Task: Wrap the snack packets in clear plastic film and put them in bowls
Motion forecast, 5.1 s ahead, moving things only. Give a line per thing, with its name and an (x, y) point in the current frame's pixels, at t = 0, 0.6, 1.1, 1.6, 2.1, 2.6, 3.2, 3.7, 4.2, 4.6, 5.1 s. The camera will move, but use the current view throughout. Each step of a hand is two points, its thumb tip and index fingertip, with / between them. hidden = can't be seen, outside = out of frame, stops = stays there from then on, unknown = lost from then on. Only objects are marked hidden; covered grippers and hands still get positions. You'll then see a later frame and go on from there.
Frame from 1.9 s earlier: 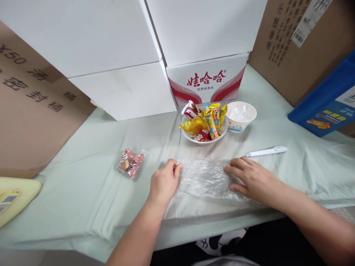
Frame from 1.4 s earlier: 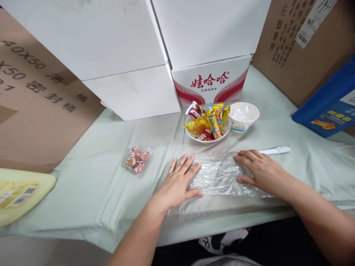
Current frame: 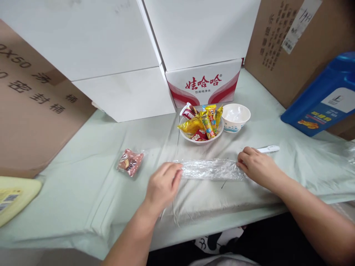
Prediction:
clear plastic film: (210, 170) (230, 207) (218, 187) (210, 187) (211, 189) (209, 185) (215, 182) (212, 178) (225, 142) (229, 119) hidden
clear plastic film: (131, 162) (131, 162) (131, 162) (131, 162) (131, 162) (131, 162) (131, 162) (131, 162) (131, 162) (131, 162) (139, 157)
white utility knife: (263, 150) (263, 150) (263, 150) (263, 150) (263, 150) (263, 150) (263, 150) (263, 150) (263, 150) (263, 150) (249, 156)
left hand: (179, 170)/(183, 165) (221, 231)/(234, 208) (219, 229)/(229, 211) (207, 214)/(209, 204) (200, 192)/(205, 189) (200, 186)/(207, 181) (200, 189)/(209, 186) (207, 199)/(216, 192) (199, 189)/(202, 188) (199, 194)/(202, 189) (140, 162)/(140, 153)
right hand: (239, 160)/(241, 164) (259, 209)/(237, 212) (221, 167)/(213, 159) (213, 186)/(203, 178) (219, 220)/(201, 177) (220, 206)/(222, 213) (215, 171)/(217, 172) (219, 183)/(216, 180) (240, 148)/(228, 149) (223, 122)/(230, 127) (246, 149)/(247, 144)

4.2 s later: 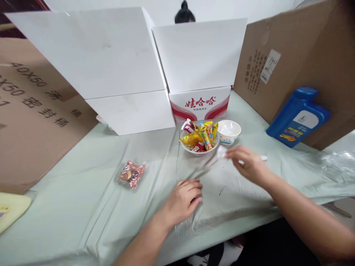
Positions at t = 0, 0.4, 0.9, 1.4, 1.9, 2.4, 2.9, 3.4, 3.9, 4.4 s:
clear plastic film: (221, 152) (223, 133) hidden hidden hidden hidden hidden hidden hidden hidden
clear plastic film: (132, 174) (132, 174) (141, 169) (202, 180) (203, 183) (201, 189) (201, 181) (200, 176) (209, 175) (205, 178)
reddish-brown snack packet: (132, 174) (132, 174) (138, 170) (201, 182) (202, 185) (201, 190) (203, 180) stops
white utility knife: (262, 158) (262, 158) (242, 164) (229, 170) (237, 168) (244, 170) stops
left hand: (199, 198)/(202, 197) (199, 202)/(202, 197) (142, 173)/(142, 165) (185, 179)/(189, 171) (198, 194)/(199, 185) (196, 192)/(195, 195) (183, 184)/(192, 181) (193, 184)/(196, 176) (190, 184)/(194, 182) (190, 183)/(195, 178)
right hand: (234, 157)/(224, 158) (218, 135)/(224, 139) (239, 158)/(240, 154) (231, 170)/(225, 165) (232, 165)/(230, 164) (205, 195)/(202, 181) (215, 184)/(206, 181) (214, 183)/(210, 172) (237, 168)/(229, 169) (215, 184)/(211, 173)

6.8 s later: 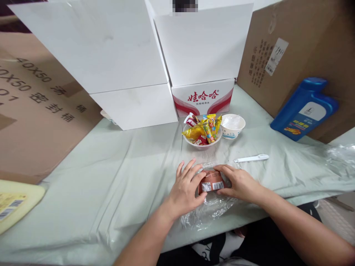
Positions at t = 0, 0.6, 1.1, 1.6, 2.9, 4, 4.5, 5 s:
clear plastic film: (207, 199) (213, 191) (204, 187) (205, 191) (207, 194) (201, 196) (197, 201) (199, 202)
reddish-brown snack packet: (211, 182) (205, 134) (198, 136) stops
left hand: (205, 191)/(206, 175) (205, 199)/(202, 172) (203, 197)/(202, 173) (175, 171)/(175, 166) (193, 177)/(187, 167) (186, 171)/(183, 164) (180, 169)/(177, 166) (195, 177)/(197, 176)
right hand: (221, 189)/(213, 169) (222, 138)/(206, 130) (204, 147)/(186, 140) (237, 213)/(229, 201) (227, 184)/(225, 163) (214, 203)/(207, 172) (218, 227)/(198, 191) (217, 228)/(198, 190)

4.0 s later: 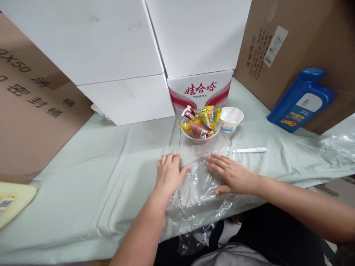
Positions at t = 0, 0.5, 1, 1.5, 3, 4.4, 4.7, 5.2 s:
clear plastic film: (201, 188) (198, 194) (199, 194) (202, 194) (200, 162) (197, 165) (198, 168) (203, 168)
left hand: (186, 165)/(182, 158) (180, 163)/(176, 161) (195, 171)/(197, 170) (191, 171)/(191, 161) (174, 163)/(171, 155) (169, 167)/(164, 155) (167, 178)/(169, 169) (185, 176)/(187, 166)
right hand: (214, 195)/(206, 165) (218, 217)/(197, 184) (217, 218)/(197, 183) (239, 211)/(234, 203) (228, 156)/(224, 147) (225, 162)/(224, 153) (231, 160)/(224, 154) (229, 160)/(223, 153)

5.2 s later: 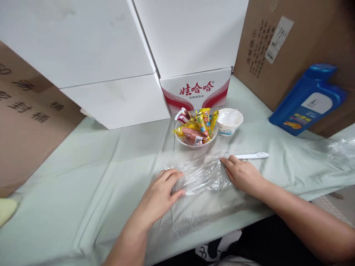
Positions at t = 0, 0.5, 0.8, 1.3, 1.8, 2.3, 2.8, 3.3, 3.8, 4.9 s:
clear plastic film: (200, 177) (204, 170) (202, 170) (200, 177) (199, 175) (205, 171) (208, 173) (207, 170) (206, 168) (231, 187)
white utility knife: (250, 156) (265, 152) (268, 155) stops
left hand: (179, 187)/(182, 176) (182, 187)/(180, 171) (183, 189)/(181, 169) (187, 203)/(196, 177) (167, 198)/(173, 178) (164, 196)/(168, 198) (175, 172)/(173, 166) (173, 168)/(173, 163) (200, 185)/(198, 166) (224, 228)/(238, 221)
right hand: (228, 167)/(222, 160) (239, 164)/(237, 158) (237, 172)/(231, 175) (219, 190)/(213, 166) (228, 195)/(223, 162) (247, 182)/(243, 186) (241, 162)/(239, 163) (240, 161)/(241, 162) (218, 205)/(209, 170) (234, 183)/(228, 189)

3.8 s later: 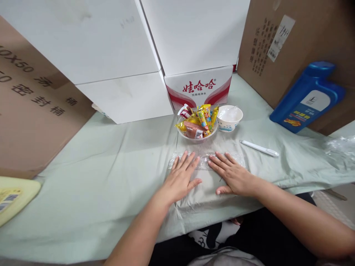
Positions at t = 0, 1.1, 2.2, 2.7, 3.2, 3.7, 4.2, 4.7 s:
clear plastic film: (205, 160) (227, 177) (224, 174) (223, 174) (216, 170) (214, 168) (212, 167) (228, 100)
left hand: (199, 175)/(197, 159) (219, 214)/(232, 208) (217, 214)/(228, 195) (213, 186)/(219, 188) (213, 183)/(212, 164) (209, 176)/(214, 173) (211, 178)/(216, 176) (211, 179)/(214, 180)
right hand: (215, 193)/(208, 162) (230, 173)/(224, 178) (218, 166)/(213, 161) (223, 160)/(216, 156) (222, 173)/(218, 171) (217, 162)/(216, 160) (218, 173)/(209, 166) (228, 112)/(224, 107)

